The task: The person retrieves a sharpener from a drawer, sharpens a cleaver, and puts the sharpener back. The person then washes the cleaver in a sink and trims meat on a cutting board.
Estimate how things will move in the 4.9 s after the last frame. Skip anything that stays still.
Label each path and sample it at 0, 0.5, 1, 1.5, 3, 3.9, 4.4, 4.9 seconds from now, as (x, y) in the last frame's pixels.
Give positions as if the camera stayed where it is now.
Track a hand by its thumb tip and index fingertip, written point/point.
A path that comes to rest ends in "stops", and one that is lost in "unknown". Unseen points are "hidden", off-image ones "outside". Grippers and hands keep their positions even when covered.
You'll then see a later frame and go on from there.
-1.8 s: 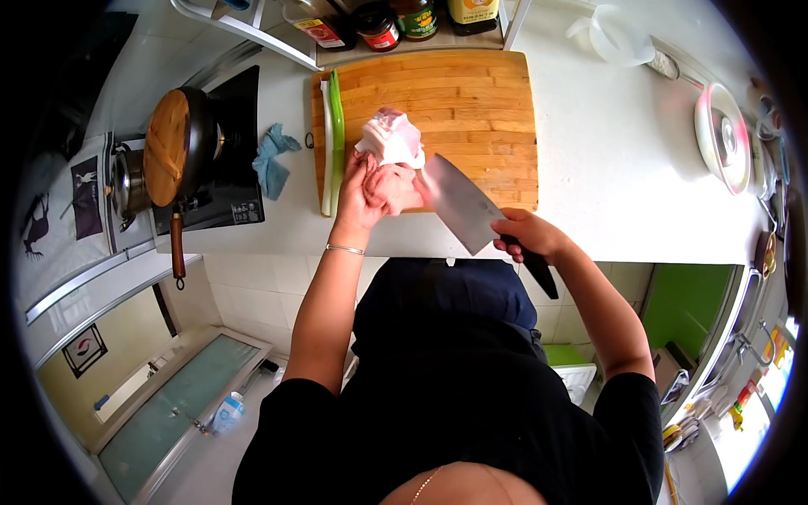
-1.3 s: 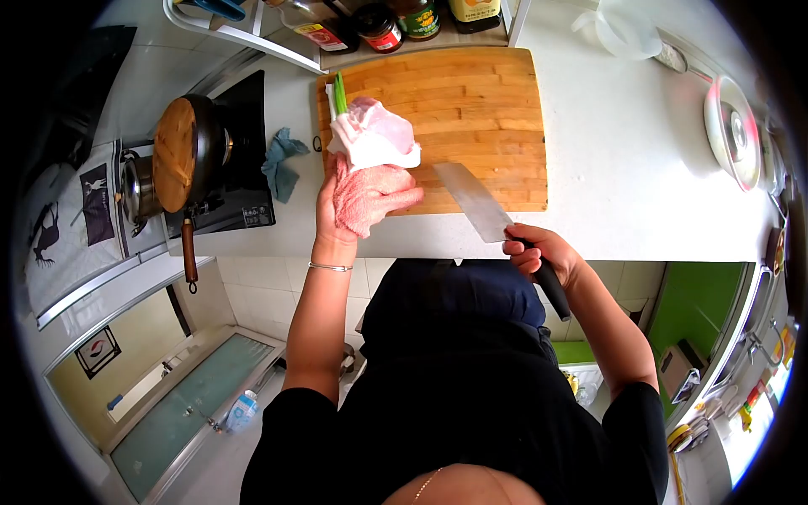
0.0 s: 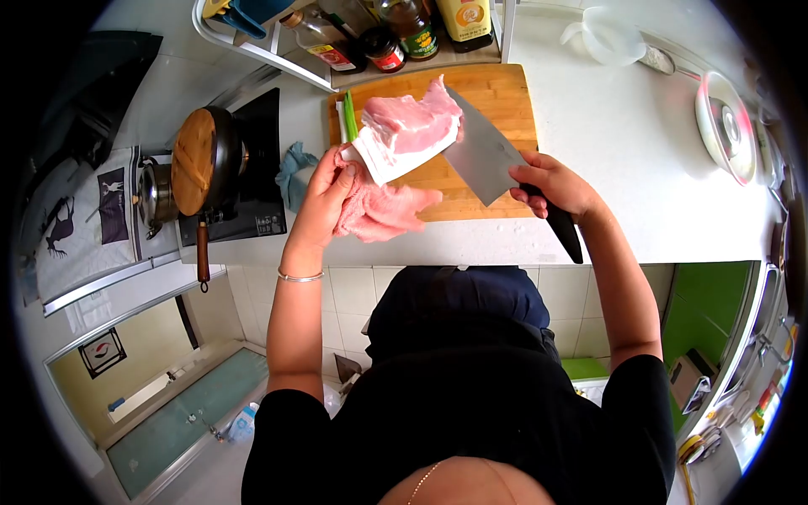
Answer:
steel cleaver with black handle: (497, 162) (505, 117) (478, 166) (465, 174) (447, 178) (453, 214) (460, 226) (456, 221)
piece of raw pork: (409, 129) (446, 133) (450, 138) (450, 142) (448, 153) (450, 170) (450, 176) (437, 183)
pink cloth: (383, 210) (455, 200) (466, 201) (465, 201) (457, 222) (461, 240) (463, 243) (447, 244)
left hand: (352, 164)/(360, 146) (426, 155)/(431, 149) (447, 168)/(450, 169) (450, 170)/(452, 173) (447, 199)/(451, 204) (454, 216)/(462, 219) (454, 215)/(460, 216) (446, 211)/(449, 228)
right hand: (513, 172)/(509, 178) (530, 141)/(533, 145) (520, 201)/(528, 200) (515, 199)/(514, 191) (488, 197)/(491, 190) (484, 221)/(482, 214) (488, 231)/(486, 224) (489, 224)/(484, 220)

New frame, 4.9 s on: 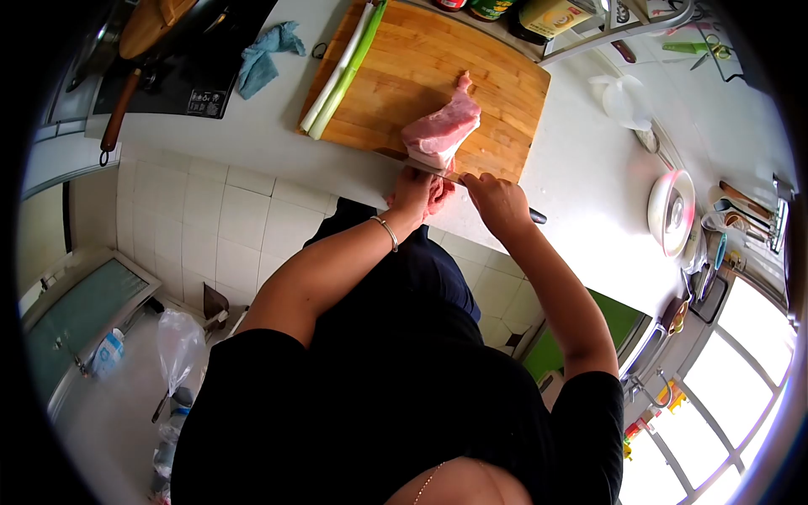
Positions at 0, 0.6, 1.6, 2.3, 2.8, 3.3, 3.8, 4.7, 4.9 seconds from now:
steel cleaver with black handle: (444, 174) (432, 166) (438, 164) (432, 156) (440, 147) (444, 145) (441, 150) (449, 156) (438, 143)
left hand: (438, 160)/(434, 179) (434, 160)/(429, 185) (449, 165)/(442, 181) (433, 169)/(429, 184) (414, 160)/(405, 144) (433, 147)/(434, 141) (446, 149)/(438, 160) (443, 156)/(440, 157) (437, 156)/(431, 156)
right hand: (479, 192)/(474, 186) (463, 181)/(457, 176) (470, 179)/(463, 169) (467, 172)/(459, 162) (466, 165)/(463, 159) (465, 163)/(463, 155) (472, 170)/(471, 167) (485, 176)/(477, 166) (474, 165)/(468, 157)

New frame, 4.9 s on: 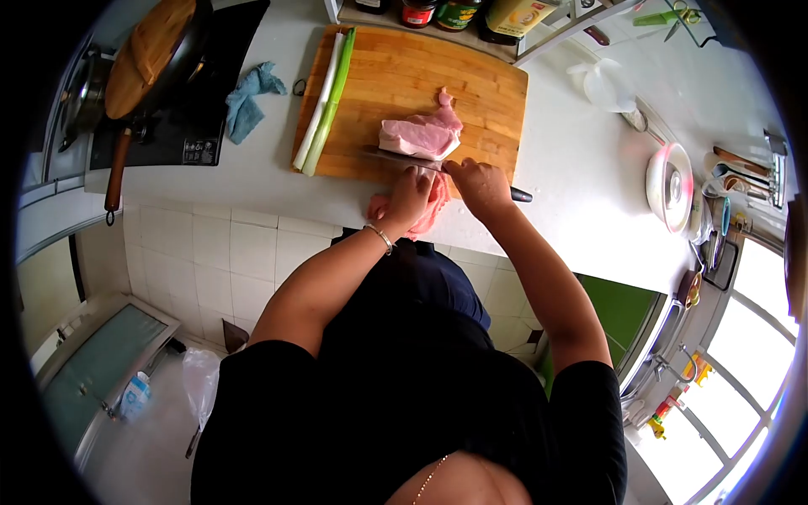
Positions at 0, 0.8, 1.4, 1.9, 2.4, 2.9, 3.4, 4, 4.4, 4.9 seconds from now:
steel cleaver with black handle: (427, 163) (433, 147) (431, 168) (422, 164) (426, 155) (433, 159) (438, 150) (441, 152) (439, 163) (429, 152)
piece of raw pork: (422, 135) (427, 124) (421, 133) (422, 135) (421, 130) (418, 130) (430, 116) stops
strip of white pork skin: hidden (420, 163) hidden hidden (431, 171) (435, 173) (421, 167) (424, 177) (429, 169) (441, 178)
left hand: (428, 174)/(422, 174) (424, 171)/(430, 160) (425, 160)/(422, 172) (430, 169)/(433, 170) (436, 169)/(434, 169) (433, 181)/(431, 173) (415, 188)/(413, 187) (437, 161)/(434, 166) (437, 167)/(436, 175) (452, 181)/(448, 186)
right hand: (464, 179)/(457, 172) (460, 164)/(460, 159) (462, 186)/(459, 181) (457, 181)/(451, 174) (463, 178)/(456, 169) (469, 175)/(462, 169) (471, 169)/(464, 161) (464, 163)/(462, 157) (468, 176)/(466, 172) (456, 168)/(449, 157)

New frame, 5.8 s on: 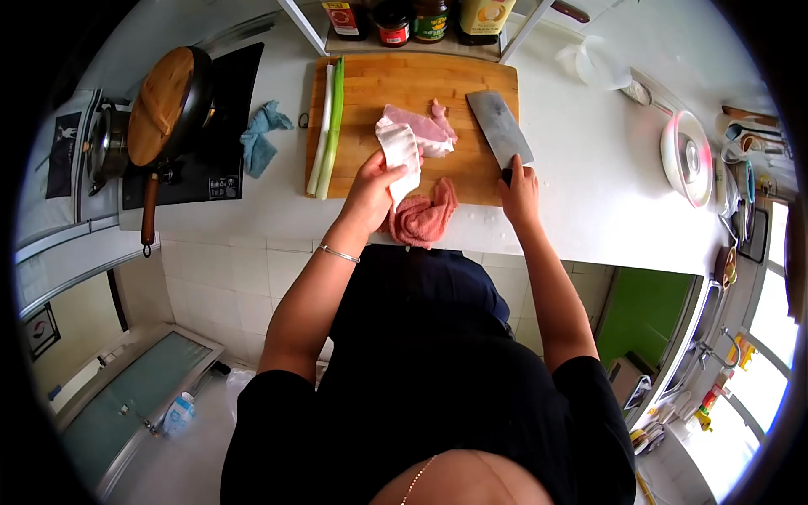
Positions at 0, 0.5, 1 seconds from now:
pink cloth: (423, 217) (412, 215) (493, 258)
strip of white pork skin: (400, 157) (387, 153) (507, 207)
left hand: (405, 169)/(411, 143) (387, 166)/(397, 136) (497, 239)/(508, 210)
right hand: (504, 182)/(517, 157) (439, 212)/(439, 195) (505, 231)/(503, 213)

